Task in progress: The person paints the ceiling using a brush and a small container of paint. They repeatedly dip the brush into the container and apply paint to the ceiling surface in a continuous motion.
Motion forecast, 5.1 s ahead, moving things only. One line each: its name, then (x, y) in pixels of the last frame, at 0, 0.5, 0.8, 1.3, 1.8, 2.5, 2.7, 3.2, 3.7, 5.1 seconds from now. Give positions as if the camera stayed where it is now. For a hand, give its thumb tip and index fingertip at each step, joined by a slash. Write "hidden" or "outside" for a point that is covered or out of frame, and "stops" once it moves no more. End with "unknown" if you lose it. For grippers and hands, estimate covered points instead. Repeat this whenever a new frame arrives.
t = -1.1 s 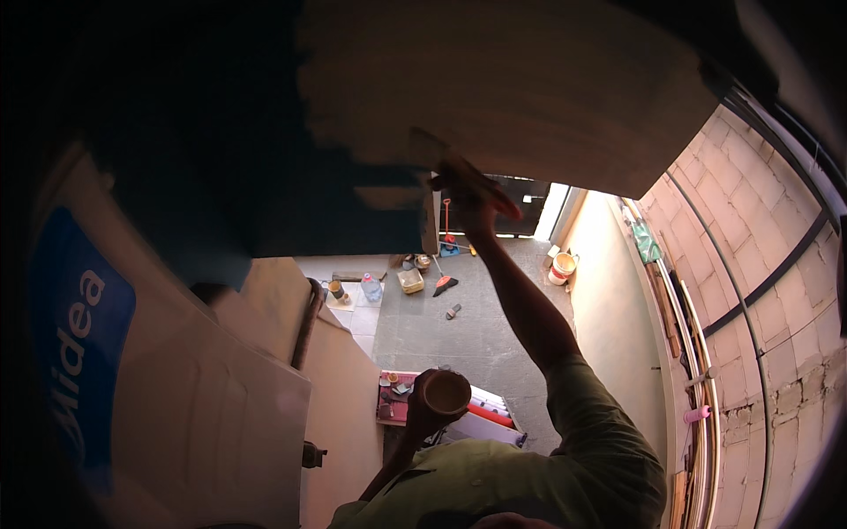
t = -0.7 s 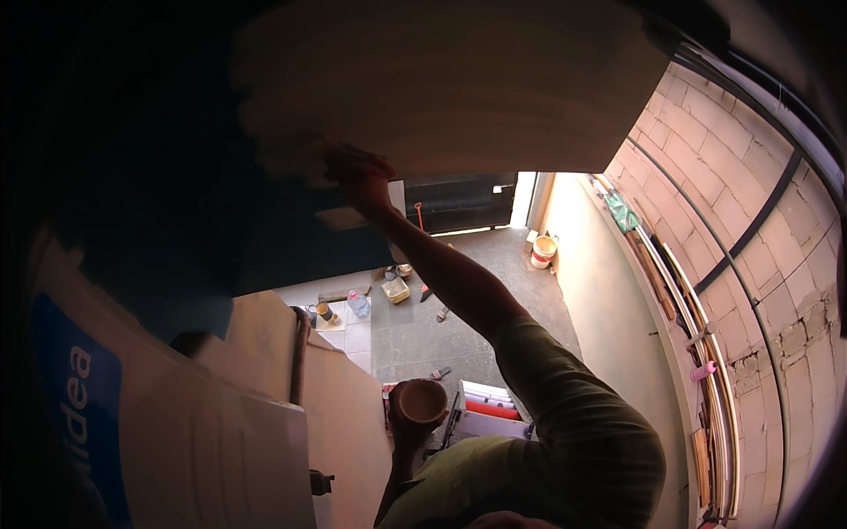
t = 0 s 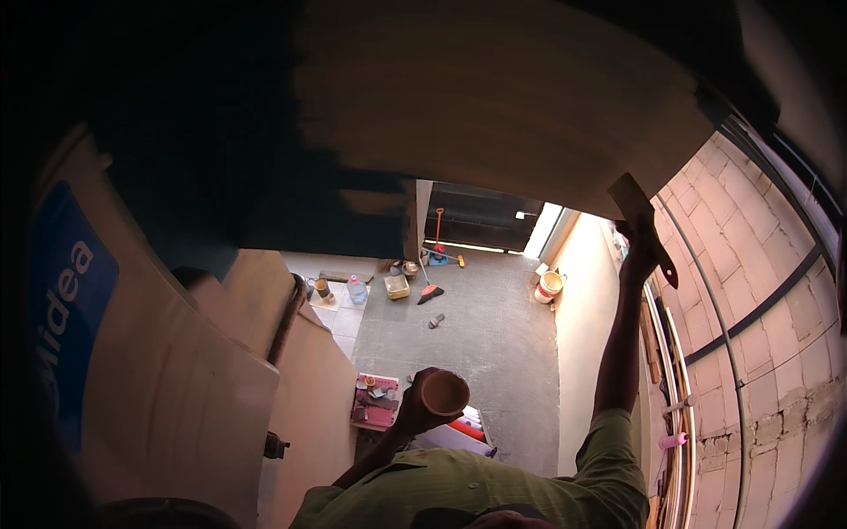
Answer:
paintbrush with red handle: (641, 222) (331, 132) (430, 127) (686, 251) (395, 124) (625, 173) (689, 230) (453, 114) (402, 102) (364, 85)
small round paint container: (443, 394) (403, 389) (401, 385) (441, 387) (416, 386) (416, 380) (435, 383) (413, 383) (392, 375) (387, 369)
left hand: (460, 416)/(438, 373) (425, 404)/(398, 367) (423, 403)/(397, 366) (458, 409)/(439, 367) (436, 405)/(410, 366) (436, 400)/(411, 358) (453, 405)/(429, 361) (436, 401)/(409, 362) (401, 427)/(370, 392) (401, 407)/(370, 370)
right hand: (642, 222)/(636, 213) (316, 139)/(314, 122) (407, 141)/(409, 120) (687, 247)/(680, 239) (371, 131)/(372, 115) (619, 167)/(620, 158) (688, 225)/(682, 218) (416, 120)/(418, 100) (385, 107)/(383, 98) (343, 84)/(335, 86)

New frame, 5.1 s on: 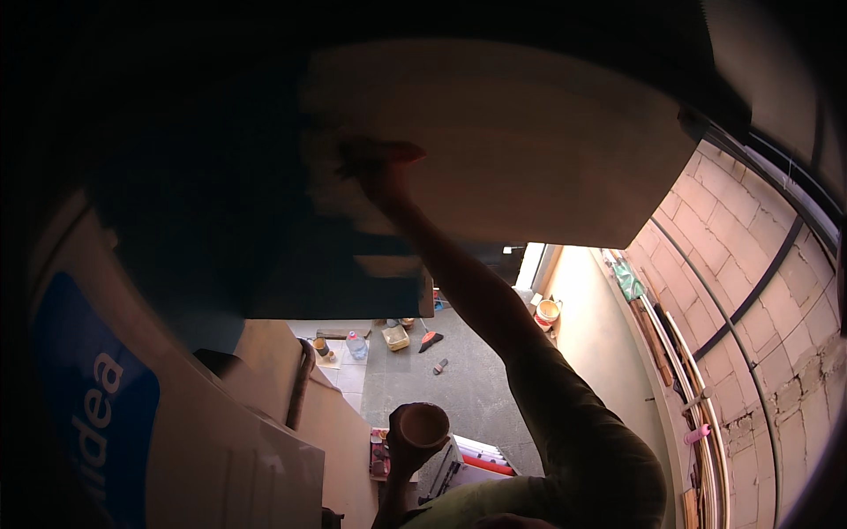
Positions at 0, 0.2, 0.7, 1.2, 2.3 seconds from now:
paintbrush with red handle: (369, 149) (474, 154) (681, 230) (404, 147) (693, 237)
small round paint container: (422, 427) (435, 424) (479, 423) (452, 421) (486, 423)
left hand: (442, 461)/(405, 431) (455, 447)/(424, 414) (500, 440)/(471, 402) (475, 435)/(442, 400) (505, 440)/(476, 401)
right hand: (349, 149)/(338, 151) (449, 156)/(443, 146) (682, 223)/(678, 213) (372, 156)/(367, 139) (695, 230)/(691, 223)

